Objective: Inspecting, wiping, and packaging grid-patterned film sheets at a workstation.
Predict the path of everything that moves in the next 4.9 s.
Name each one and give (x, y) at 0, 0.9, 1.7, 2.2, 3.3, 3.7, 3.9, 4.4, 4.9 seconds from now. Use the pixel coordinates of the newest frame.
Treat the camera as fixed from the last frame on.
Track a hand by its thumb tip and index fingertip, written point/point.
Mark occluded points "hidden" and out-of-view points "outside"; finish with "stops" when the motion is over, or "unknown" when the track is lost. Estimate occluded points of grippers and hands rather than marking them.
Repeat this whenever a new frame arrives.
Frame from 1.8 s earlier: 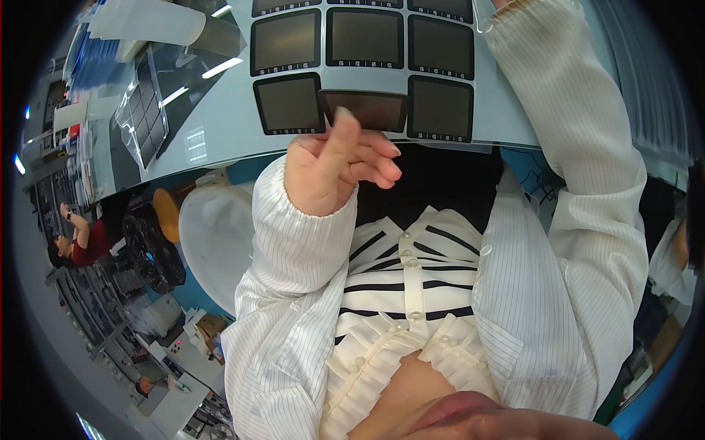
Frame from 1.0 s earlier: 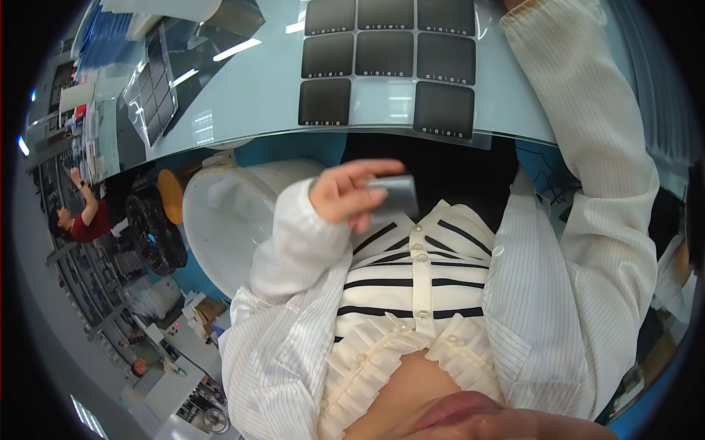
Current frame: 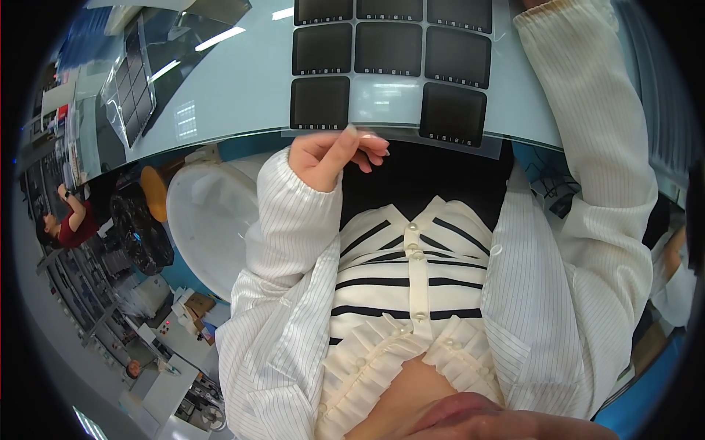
film sheet with three-column grid of dark panels: (390, 9) outside (407, 0) (408, 5) (406, 4) (400, 0) stops
clear film sheet partly filled with dark panels: (130, 86) (130, 86) (130, 86) (130, 86) (130, 86) (130, 86) (130, 86) (83, 134) (106, 114)
left hand: (354, 140)/(380, 143) (339, 155)/(381, 184) (379, 161)/(397, 184) (385, 153)/(401, 171) (384, 135)/(415, 175) (159, 128)/(201, 111) (118, 122)/(112, 127) (136, 125)/(107, 136) (77, 162)/(81, 145)

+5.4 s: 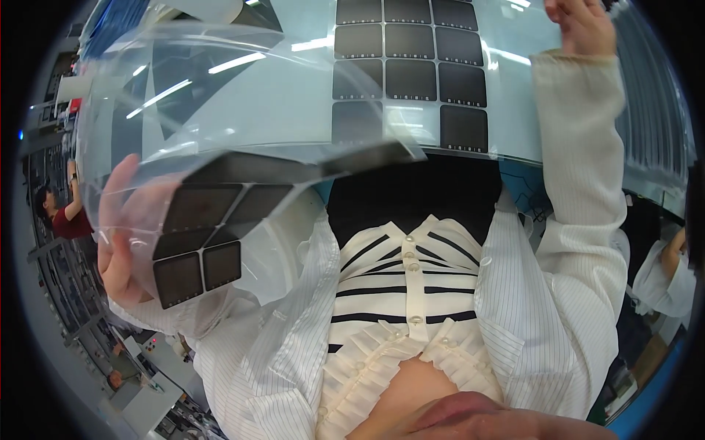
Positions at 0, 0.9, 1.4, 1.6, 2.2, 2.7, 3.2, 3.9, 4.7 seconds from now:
clear film sheet partly filled with dark panels: (209, 170) (290, 236) (295, 305) (323, 216) (270, 214) (200, 192) (233, 193) (268, 182) (307, 288)
dark rectangular film panel: (369, 157) (384, 192) (396, 263) (464, 280) (443, 249) (438, 136) (404, 120) (416, 137) (416, 137)
dark rectangular film panel: hidden hidden hidden hidden (345, 254) (287, 225) (319, 234) (358, 219) (362, 289)
left hand: (113, 239)/(130, 159) (205, 360)/(279, 304) (194, 322)/(267, 286) (206, 292)/(252, 261) (178, 256)/(201, 244) (131, 287)/(141, 248) (153, 297)/(159, 270) (161, 303)/(213, 227) (268, 328)/(360, 309)
right hand: outside (403, 255)/(377, 154) (423, 308)/(382, 241) (457, 322)/(406, 255) (467, 288)/(430, 214) (449, 170)/(445, 112) (417, 143)/(427, 114) (431, 205)/(441, 145) (398, 333)/(337, 259)

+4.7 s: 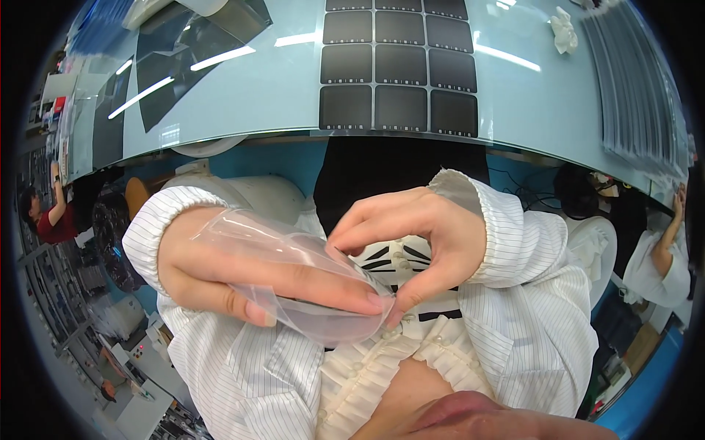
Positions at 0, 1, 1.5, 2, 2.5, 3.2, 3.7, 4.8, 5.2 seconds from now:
clear film sheet partly filled with dark panels: (303, 280) (141, 106) (158, 86) (147, 95) stops
dark rectangular film panel: (361, 279) (520, 141) (486, 79) outside outside outside hidden hidden hidden
crumpled white wipe: (563, 31) (563, 31) (563, 31) (563, 31) (563, 31) (578, 57) (545, 22) (343, 140) (359, 111)
left hand: (265, 326)/(362, 300) (101, 118)/(91, 110) (145, 103)/(142, 87) outside outside (338, 2)/outside outside outside outside
right hand: (399, 325)/(332, 249) (496, 188)/(504, 102) (483, 107)/(485, 40) outside outside (576, 52)/(592, 39) (549, 25)/(558, 18) (379, 115)/(368, 96) (393, 92)/(387, 74)

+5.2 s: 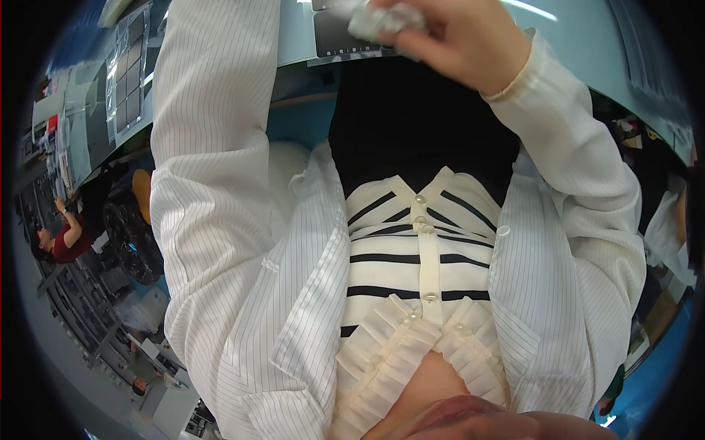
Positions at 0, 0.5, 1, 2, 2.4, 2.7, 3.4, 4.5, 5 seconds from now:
crumpled white wipe: (377, 20) (407, 0) (377, 2) (319, 12) (322, 22) (298, 41) outside (341, 23) (314, 29)
right hand: (413, 11)/outside outside outside outside (333, 20)/(337, 9) (324, 11)/outside (381, 9)/outside (330, 55)/(335, 33) (314, 62)/(320, 42)

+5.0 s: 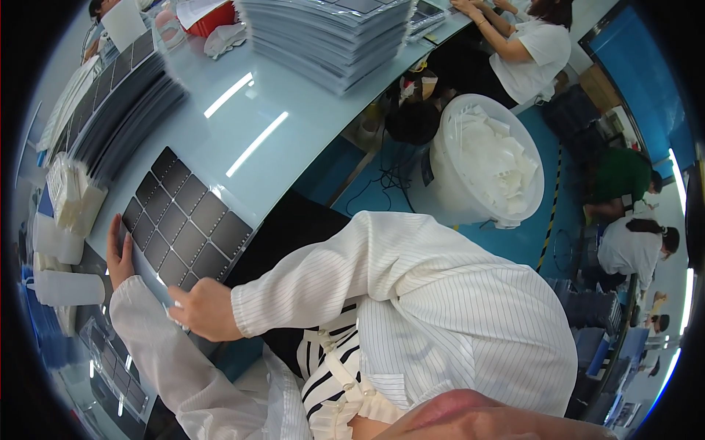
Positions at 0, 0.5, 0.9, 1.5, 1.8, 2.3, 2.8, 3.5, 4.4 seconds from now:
crumpled white wipe: (176, 311) (176, 300) (179, 289) (182, 299) (179, 313) (183, 292) (185, 289) (173, 316) (180, 301)
right hand: (196, 320)/(188, 308) (197, 311)/(185, 297) (202, 301)/(192, 285) (200, 305)/(189, 292) (197, 319)/(187, 309) (201, 305)/(190, 288) (204, 304)/(195, 291) (197, 320)/(189, 309) (203, 307)/(197, 297)

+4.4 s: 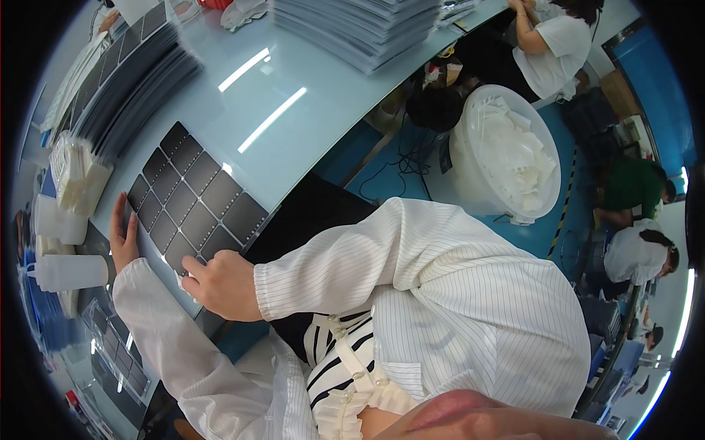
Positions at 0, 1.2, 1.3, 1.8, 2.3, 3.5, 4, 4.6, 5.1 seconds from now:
crumpled white wipe: (187, 284) (192, 229) (186, 234) (224, 190) (221, 185) (199, 265) (210, 253) (201, 260) (193, 259)
right hand: (212, 290)/(206, 280) (201, 249)/(201, 237) (199, 253)/(199, 243) (227, 208)/(226, 195) (227, 203)/(227, 193) (221, 270)/(216, 258) (230, 259)/(224, 246) (218, 271)/(215, 258) (212, 267)/(206, 253)

